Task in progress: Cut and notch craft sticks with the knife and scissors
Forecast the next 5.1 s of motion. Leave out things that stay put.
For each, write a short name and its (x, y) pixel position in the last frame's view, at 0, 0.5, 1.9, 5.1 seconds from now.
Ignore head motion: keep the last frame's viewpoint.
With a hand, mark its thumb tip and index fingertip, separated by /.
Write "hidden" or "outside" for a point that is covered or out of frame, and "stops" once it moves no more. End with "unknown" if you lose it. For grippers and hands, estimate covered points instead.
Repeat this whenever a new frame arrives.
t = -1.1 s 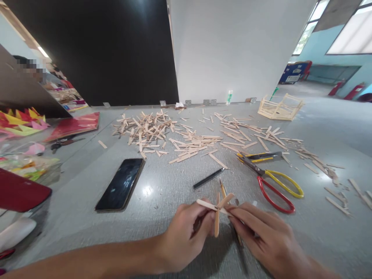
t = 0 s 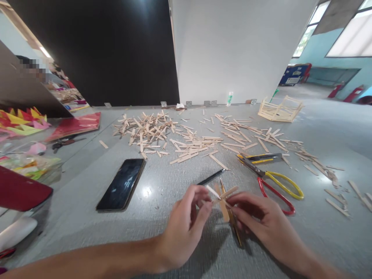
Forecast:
star of crossed craft sticks: (221, 200) (225, 192) (216, 205) (198, 173)
left hand: (208, 201)/(210, 213) (196, 193)/(202, 207) (211, 204)/(216, 209) (195, 170)/(197, 168)
right hand: (230, 207)/(224, 209) (235, 201)/(230, 199) (290, 107)/(261, 105) unknown

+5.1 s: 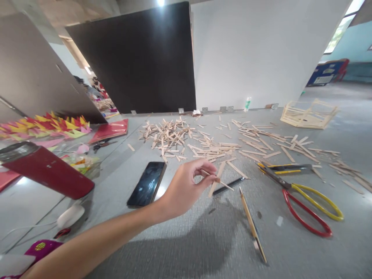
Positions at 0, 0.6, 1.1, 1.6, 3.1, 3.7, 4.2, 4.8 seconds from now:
star of crossed craft sticks: (218, 180) (218, 181) (223, 186) (231, 187) (230, 190) (233, 209) (236, 207) (230, 193)
left hand: (215, 177)/(217, 176) (216, 179)/(218, 176) (223, 183)/(223, 183) (224, 191)/(228, 177) (226, 193)/(228, 208) (232, 207)/(235, 227) (235, 205)/(233, 233) (227, 192)/(226, 217)

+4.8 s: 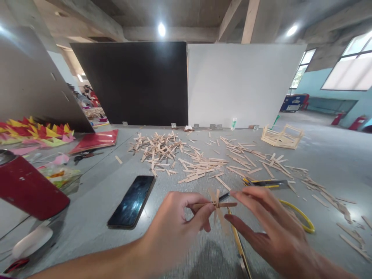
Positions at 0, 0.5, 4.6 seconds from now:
left hand: (215, 204)/(213, 230) (209, 206)/(213, 193) (142, 153)/(140, 151)
right hand: (230, 235)/(224, 214) (233, 209)/(229, 209) unknown

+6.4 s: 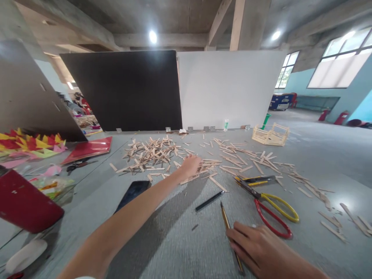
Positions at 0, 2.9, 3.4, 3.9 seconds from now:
yellow utility knife: (230, 235) (230, 235) (240, 217) (227, 210)
long wooden craft stick: hidden (196, 253) (205, 257) (213, 256)
right hand: (234, 243)/(228, 246) (242, 248)/(232, 237) (246, 221)/(246, 231) (253, 203)/(239, 206)

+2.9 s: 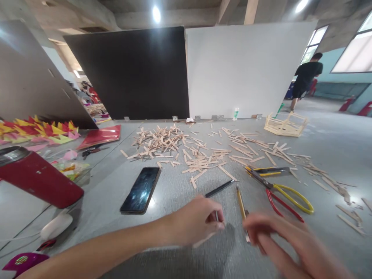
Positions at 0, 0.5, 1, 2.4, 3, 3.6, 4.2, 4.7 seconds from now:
black pen: (219, 188) (219, 188) (219, 188) (272, 229) (272, 224) (262, 256) (264, 255) (264, 253)
yellow utility knife: (242, 212) (254, 207) (251, 196) stops
long wooden craft stick: (207, 236) (215, 240) (223, 239) (236, 249) (236, 246) (226, 208) (216, 175) (216, 175)
left hand: (224, 228)/(223, 233) (203, 245)/(207, 249) (215, 257)/(219, 254) outside/(240, 256) (232, 261)/(229, 243) (183, 167)/(184, 161) (186, 165)/(184, 162) (195, 170)/(194, 171)
right hand: (255, 236)/(244, 225) (256, 210)/(255, 220) (265, 194)/(249, 196) (231, 223)/(246, 232) (232, 217)/(248, 233) (235, 237)/(229, 228) (236, 230)/(228, 220) (237, 229)/(229, 220)

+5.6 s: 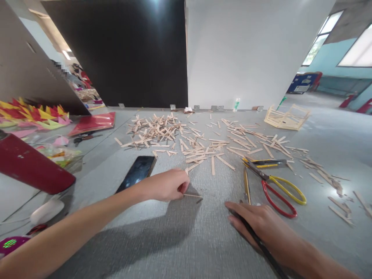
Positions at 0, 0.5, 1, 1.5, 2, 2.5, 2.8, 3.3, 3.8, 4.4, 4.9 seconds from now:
black pen: (258, 242) (258, 242) (257, 240) (257, 241) (255, 239) (253, 236) (254, 236) (253, 237) (255, 240) (233, 220) (245, 166)
short wooden craft stick: (191, 196) (195, 198) (186, 168) hidden hidden hidden hidden hidden hidden hidden hidden
left hand: (179, 197)/(179, 199) (181, 201)/(183, 203) (185, 180)/(183, 175) (204, 165)/(206, 158) (187, 145)/(188, 141) (188, 144)/(188, 139) (188, 139)/(187, 135) (186, 137)/(184, 132) (184, 138)/(183, 132) (171, 130)/(178, 130) (165, 123)/(173, 124)

